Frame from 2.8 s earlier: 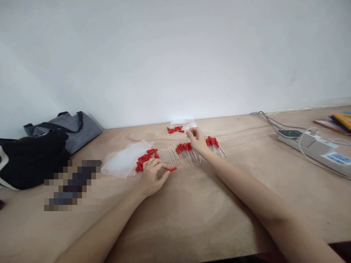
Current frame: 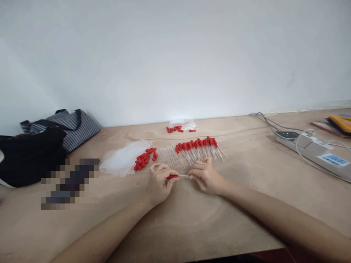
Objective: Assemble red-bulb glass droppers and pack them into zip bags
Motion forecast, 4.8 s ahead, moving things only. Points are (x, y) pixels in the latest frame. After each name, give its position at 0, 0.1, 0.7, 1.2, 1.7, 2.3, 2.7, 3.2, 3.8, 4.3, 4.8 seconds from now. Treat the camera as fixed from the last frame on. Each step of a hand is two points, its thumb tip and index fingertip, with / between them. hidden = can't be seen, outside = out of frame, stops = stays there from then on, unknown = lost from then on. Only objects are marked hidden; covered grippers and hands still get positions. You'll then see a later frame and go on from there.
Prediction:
red rubber bulb: (172, 177) (173, 176) (178, 150) (177, 148) stops
clear glass dropper tube: (184, 176) (184, 175) (182, 158) (179, 154) (180, 155) stops
red rubber bulb: hidden hidden (145, 161) (145, 161) (146, 161) (149, 157) (173, 171) (176, 176) (176, 172) (173, 175) (175, 178)
clear glass dropper tube: hidden hidden hidden hidden (173, 155) (172, 151) (196, 157) (190, 167) (186, 172) (184, 174) (186, 177)
left hand: (178, 177)/(177, 179) (177, 176)/(178, 179) (151, 162)/(148, 155) (151, 161)/(148, 156) (153, 160)/(150, 157) (154, 154)/(152, 156) (168, 172)/(169, 172) (178, 176)/(180, 177) (176, 174)/(179, 173) (178, 175)/(178, 177) (179, 178)/(179, 179)
right hand: (190, 176)/(191, 179) (190, 176)/(190, 180) (184, 156)/(187, 162) (180, 153)/(184, 158) (174, 155)/(177, 155) (175, 153)/(177, 155) (200, 161)/(196, 159) (198, 170)/(196, 171) (193, 175)/(187, 175) (192, 175)/(186, 176) (191, 177)/(187, 180)

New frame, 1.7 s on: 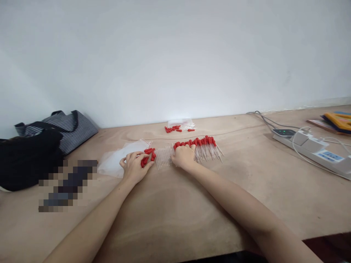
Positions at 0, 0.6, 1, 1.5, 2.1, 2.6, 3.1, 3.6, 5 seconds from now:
red rubber bulb: (145, 161) (148, 158) (172, 171) (176, 176) (175, 172) (173, 175) (174, 178) (175, 179) (209, 145)
clear glass dropper tube: (172, 155) (171, 151) (195, 157) (189, 166) (185, 172) (184, 174) (185, 176) (185, 178) (212, 153)
left hand: (152, 161)/(149, 158) (153, 155)/(151, 156) (167, 172)/(169, 172) (177, 176)/(179, 177) (176, 174)/(178, 173) (177, 175)/(177, 177) (179, 178)/(178, 179) (179, 178)/(179, 180) (151, 164)/(147, 160)
right hand: (173, 155)/(177, 155) (174, 153)/(176, 155) (199, 160)/(195, 159) (197, 170)/(195, 170) (192, 175)/(187, 175) (191, 175)/(185, 176) (190, 177)/(187, 180) (188, 177)/(186, 182) (206, 147)/(208, 152)

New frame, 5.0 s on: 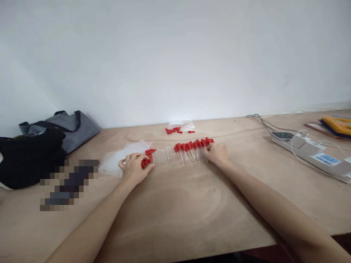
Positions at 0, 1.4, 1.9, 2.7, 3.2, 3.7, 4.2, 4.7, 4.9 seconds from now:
red rubber bulb: (145, 163) (168, 171) (173, 178) (175, 174) (173, 175) (173, 177) stops
clear glass dropper tube: hidden (172, 146) (191, 173) (186, 171) (183, 174) (184, 176) (183, 179) (181, 176) (182, 180)
left hand: (152, 164)/(148, 161) (165, 173)/(166, 173) (175, 180)/(177, 174) (176, 175)/(177, 175) (176, 176)/(178, 175) (178, 177)/(178, 178) (178, 180)/(179, 181) (175, 175)/(175, 178) (176, 179)/(174, 182)
right hand: (207, 148)/(208, 153) (178, 150)/(178, 151) (200, 172)/(203, 173) (191, 170)/(193, 173) (189, 174)/(186, 178) (188, 175)/(186, 179) (185, 177)/(184, 185) (186, 177)/(185, 179) (186, 180)/(187, 182)

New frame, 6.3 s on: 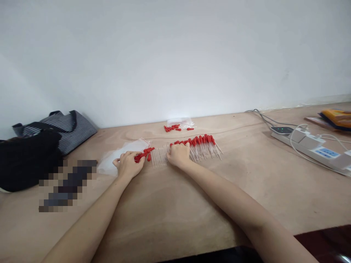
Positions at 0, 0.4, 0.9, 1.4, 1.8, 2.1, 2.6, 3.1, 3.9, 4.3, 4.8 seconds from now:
red rubber bulb: (138, 157) (138, 157) (159, 156) (176, 173) (174, 171) (174, 173) (174, 176) (175, 179) (173, 176) (173, 149) (168, 148)
clear glass dropper tube: hidden (167, 151) (187, 146) (189, 167) (185, 170) (185, 172) (185, 174) (185, 178) (183, 177) (178, 156) (172, 156)
left hand: (143, 156)/(142, 155) (142, 155)/(142, 155) (159, 158)/(161, 155) (176, 174)/(178, 175) (174, 172)/(177, 172) (176, 174)/(179, 174) (178, 176)/(178, 179) (179, 179)/(180, 182) (177, 177)/(178, 180) (147, 158)/(146, 154) (146, 158)/(141, 158)
right hand: (170, 152)/(173, 153) (169, 154)/(170, 152) (193, 151)/(189, 150) (195, 169)/(196, 171) (192, 173)/(186, 172) (190, 173)/(185, 173) (193, 174)/(187, 177) (189, 177)/(188, 182) (187, 179)/(189, 182) (179, 157)/(180, 162) (170, 152)/(173, 154)

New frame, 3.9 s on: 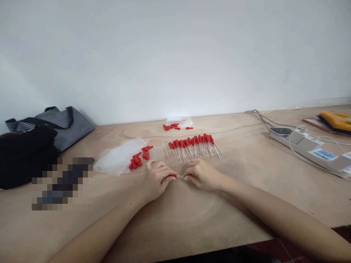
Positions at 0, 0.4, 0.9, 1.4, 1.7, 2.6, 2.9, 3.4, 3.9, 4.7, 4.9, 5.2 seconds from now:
red rubber bulb: (172, 176) (172, 148) (167, 147) hidden hidden (166, 148) stops
clear glass dropper tube: (182, 177) (176, 155) (171, 155) hidden hidden (173, 157) stops
red rubber bulb: hidden hidden (136, 158) (135, 160) (136, 156) (171, 173) (173, 170) (171, 172) (171, 175) (169, 172) (171, 166) (196, 146)
clear glass dropper tube: hidden hidden hidden (163, 153) (163, 147) (186, 172) (185, 167) (182, 171) (182, 175) (181, 174) (182, 171) (199, 153)
left hand: (175, 176)/(176, 179) (145, 157)/(144, 153) (145, 157)/(139, 157) (143, 158)/(136, 159) (140, 158)/(136, 158) (172, 174)/(174, 175) (172, 172)/(174, 171) (175, 172)/(176, 172) (176, 176)/(176, 176) (175, 174)/(176, 172) (170, 168)/(170, 155) (157, 163)/(155, 158)
right hand: (186, 179)/(187, 182) (177, 156)/(179, 162) (168, 152)/(172, 153) (167, 151)/(167, 150) (166, 147)/(168, 149) (192, 176)/(195, 172) (192, 167)/(194, 170) (188, 173)/(185, 176) (187, 175)/(184, 177) (187, 177)/(185, 178) (189, 173)/(189, 176) (196, 150)/(197, 155)

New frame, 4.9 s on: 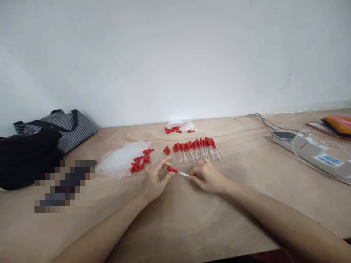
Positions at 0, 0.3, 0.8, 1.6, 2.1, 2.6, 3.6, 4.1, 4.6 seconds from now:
red rubber bulb: (172, 169) (198, 149) (195, 147) hidden hidden hidden hidden hidden hidden
clear glass dropper tube: (184, 175) (201, 156) (197, 154) hidden hidden hidden hidden hidden hidden
red rubber bulb: hidden (150, 151) (150, 151) (149, 150) (148, 171) (148, 171) (148, 171) (148, 171) (152, 183)
bunch of clear glass tubes: (157, 157) (157, 157) (157, 157) (157, 157) (157, 157) (159, 159) (166, 173) (166, 170) (166, 170)
left hand: (172, 171)/(172, 158) (158, 166)/(157, 161) (147, 158)/(146, 157) (149, 151)/(150, 151) (148, 172)/(149, 169) (164, 147)/(163, 147) (173, 158)/(172, 158) (163, 158)/(162, 159) (155, 183)/(154, 184)
right hand: (191, 177)/(191, 180) (197, 153)/(198, 158) (193, 154)/(197, 158) (192, 158)/(195, 161) (190, 160)/(194, 164) (189, 161)/(193, 164) (189, 161)/(193, 165) (177, 165)/(181, 169) (171, 164)/(176, 164)

